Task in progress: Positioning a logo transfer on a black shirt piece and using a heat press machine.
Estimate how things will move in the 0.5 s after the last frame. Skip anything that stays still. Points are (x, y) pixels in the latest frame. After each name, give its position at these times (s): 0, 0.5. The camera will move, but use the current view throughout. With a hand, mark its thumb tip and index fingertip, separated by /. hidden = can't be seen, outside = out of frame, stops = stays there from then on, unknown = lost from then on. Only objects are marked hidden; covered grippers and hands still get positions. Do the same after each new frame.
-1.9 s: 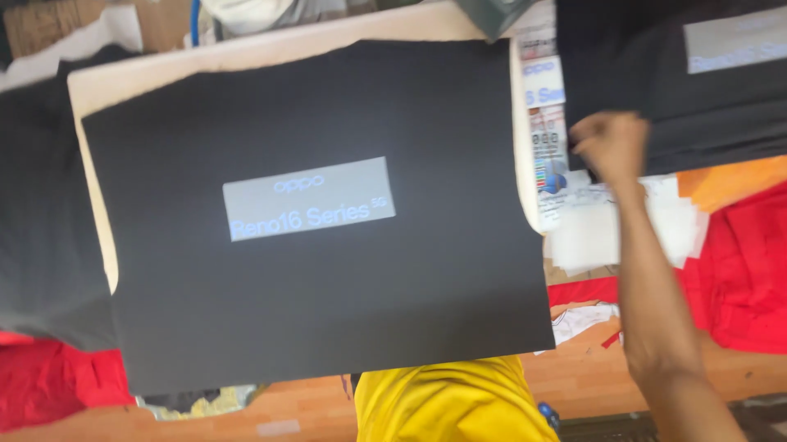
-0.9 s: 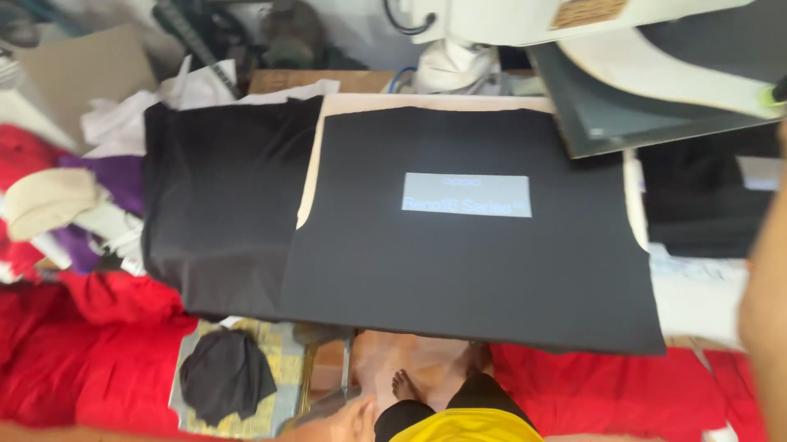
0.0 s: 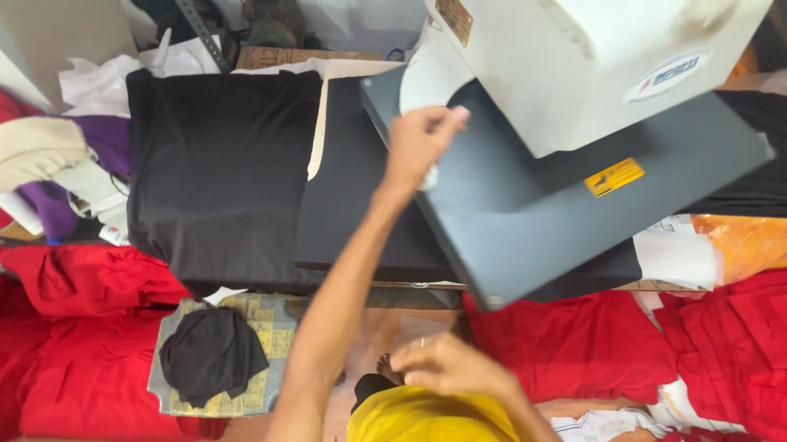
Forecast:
swing-away heat press head with handle: (566, 135) (493, 149)
left hand: (464, 113)/(459, 123) (290, 30)/(303, 55)
right hand: (416, 371)/(402, 355) (489, 355)/(487, 341)

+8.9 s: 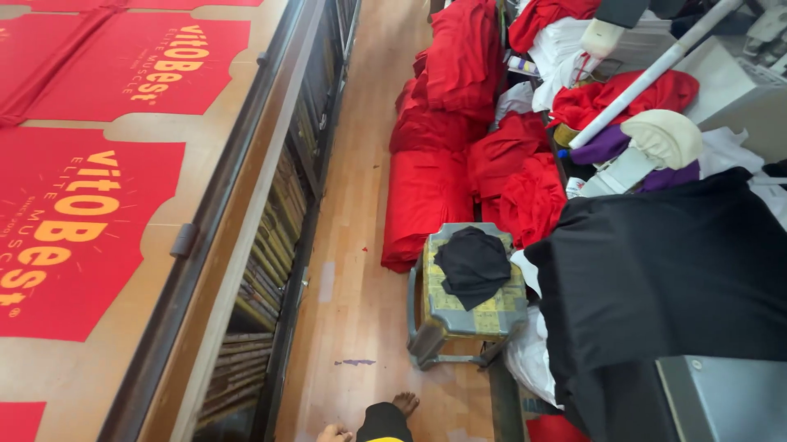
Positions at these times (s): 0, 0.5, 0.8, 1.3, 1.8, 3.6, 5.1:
black shirt piece with logo transfer: (621, 403) (621, 403) (621, 403) (621, 403) outside hidden outside
swing-away heat press head with handle: (728, 403) (728, 403) outside outside outside outside outside

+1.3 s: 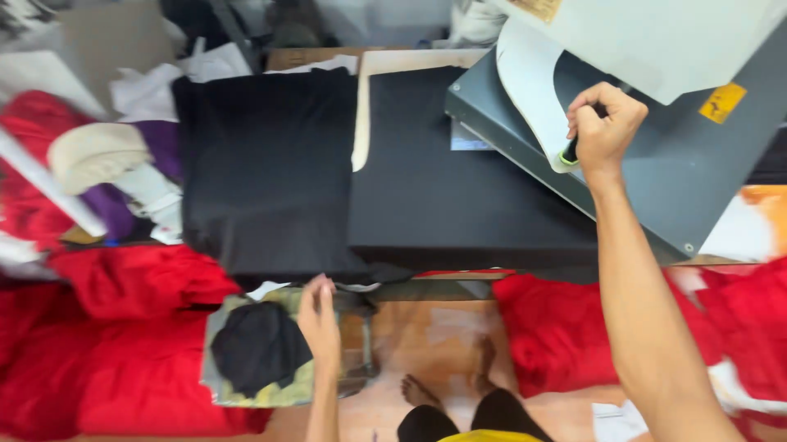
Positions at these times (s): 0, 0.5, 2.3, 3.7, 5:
black shirt piece with logo transfer: (461, 184) (518, 164) outside (724, 111) (724, 111)
swing-away heat press head with handle: (639, 104) (665, 66) outside stops
plain black shirt piece: (268, 172) (268, 172) (268, 172) (268, 172) (293, 167)
left hand: (326, 288)/(327, 283) (364, 221)/(353, 215) outside outside unknown
right hand: (586, 107)/(570, 108) (730, 116)/(761, 95) unknown

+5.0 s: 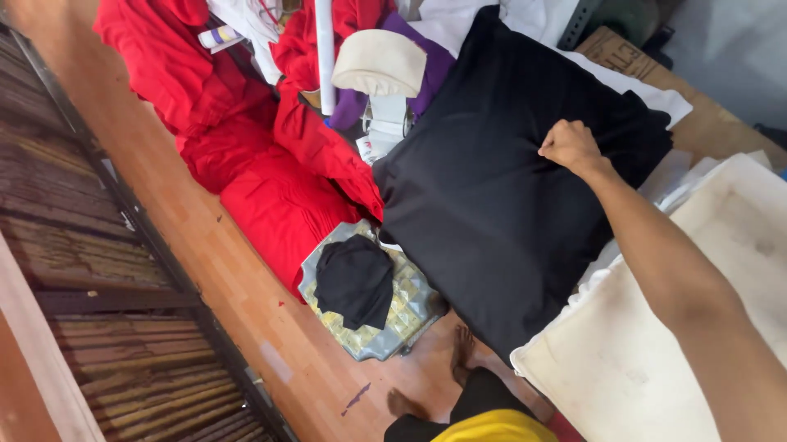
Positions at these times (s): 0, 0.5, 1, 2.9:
plain black shirt piece: (510, 184) (515, 169) (511, 194) outside
right hand: (540, 150)/(542, 146) (467, 216)/(466, 214) (508, 151)/(514, 149) unknown

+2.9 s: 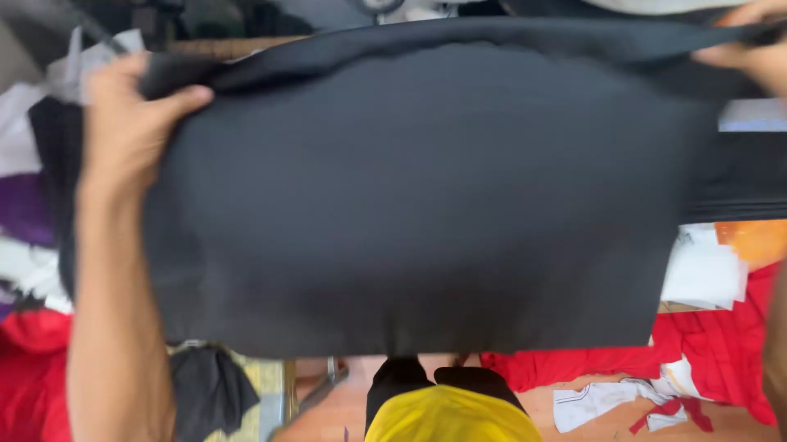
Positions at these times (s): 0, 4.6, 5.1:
plain black shirt piece: (412, 196) (286, 202) (351, 172)
left hand: (201, 104)/(184, 83) (255, 318)/(251, 310) (253, 346)/(249, 338)

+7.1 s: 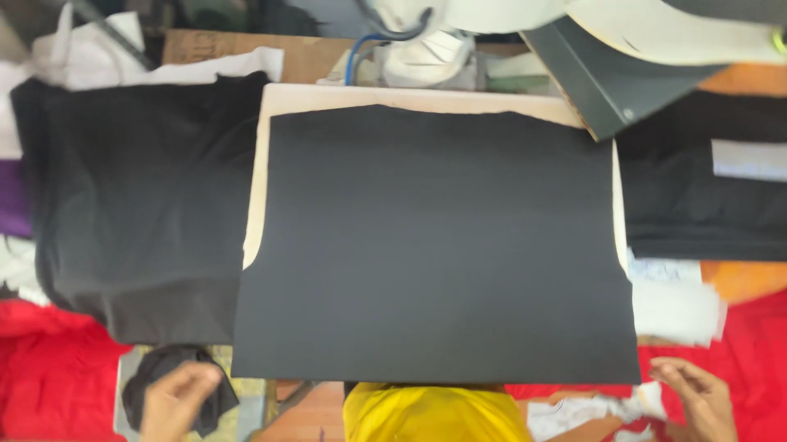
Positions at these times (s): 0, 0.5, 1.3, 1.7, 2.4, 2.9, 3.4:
plain black shirt piece: (440, 243) (431, 249) (437, 248) (431, 251) (434, 242) (447, 223) (450, 225)
left hand: (215, 374)/(215, 367) (341, 157)/(322, 124) (332, 155)/(310, 122) (321, 199)/(302, 160) (233, 375)/(226, 371) (259, 367)/(253, 355) (283, 391)/(278, 377)
right hand: (662, 366)/(657, 364) (544, 174)/(563, 144) (554, 173)/(578, 144) (549, 247)/(579, 205) (634, 370)/(637, 359) (614, 373)/(616, 361) (555, 399)/(556, 394)

